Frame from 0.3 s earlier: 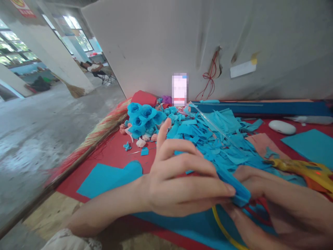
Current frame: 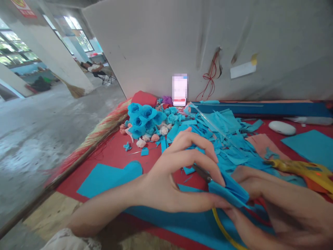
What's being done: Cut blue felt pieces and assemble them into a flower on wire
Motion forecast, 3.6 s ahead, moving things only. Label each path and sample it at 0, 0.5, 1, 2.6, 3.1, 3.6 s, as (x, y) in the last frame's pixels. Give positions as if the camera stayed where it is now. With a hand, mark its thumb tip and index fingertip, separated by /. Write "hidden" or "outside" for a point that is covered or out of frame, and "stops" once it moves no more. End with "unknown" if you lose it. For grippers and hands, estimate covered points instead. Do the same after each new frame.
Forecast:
folded blue felt piece: (230, 190) (232, 193) (236, 193) (220, 168) stops
scissors with red and yellow handles: (226, 208) (223, 208) (222, 213) (237, 210) (237, 210) (232, 212)
left hand: (231, 203)/(219, 187) (218, 200)/(214, 206) (227, 206)/(223, 204) (203, 184)/(224, 180) (203, 185)/(226, 183) (202, 182)/(221, 182)
right hand: (228, 201)/(244, 218) (242, 202)/(254, 215) (248, 199)/(256, 212) unknown

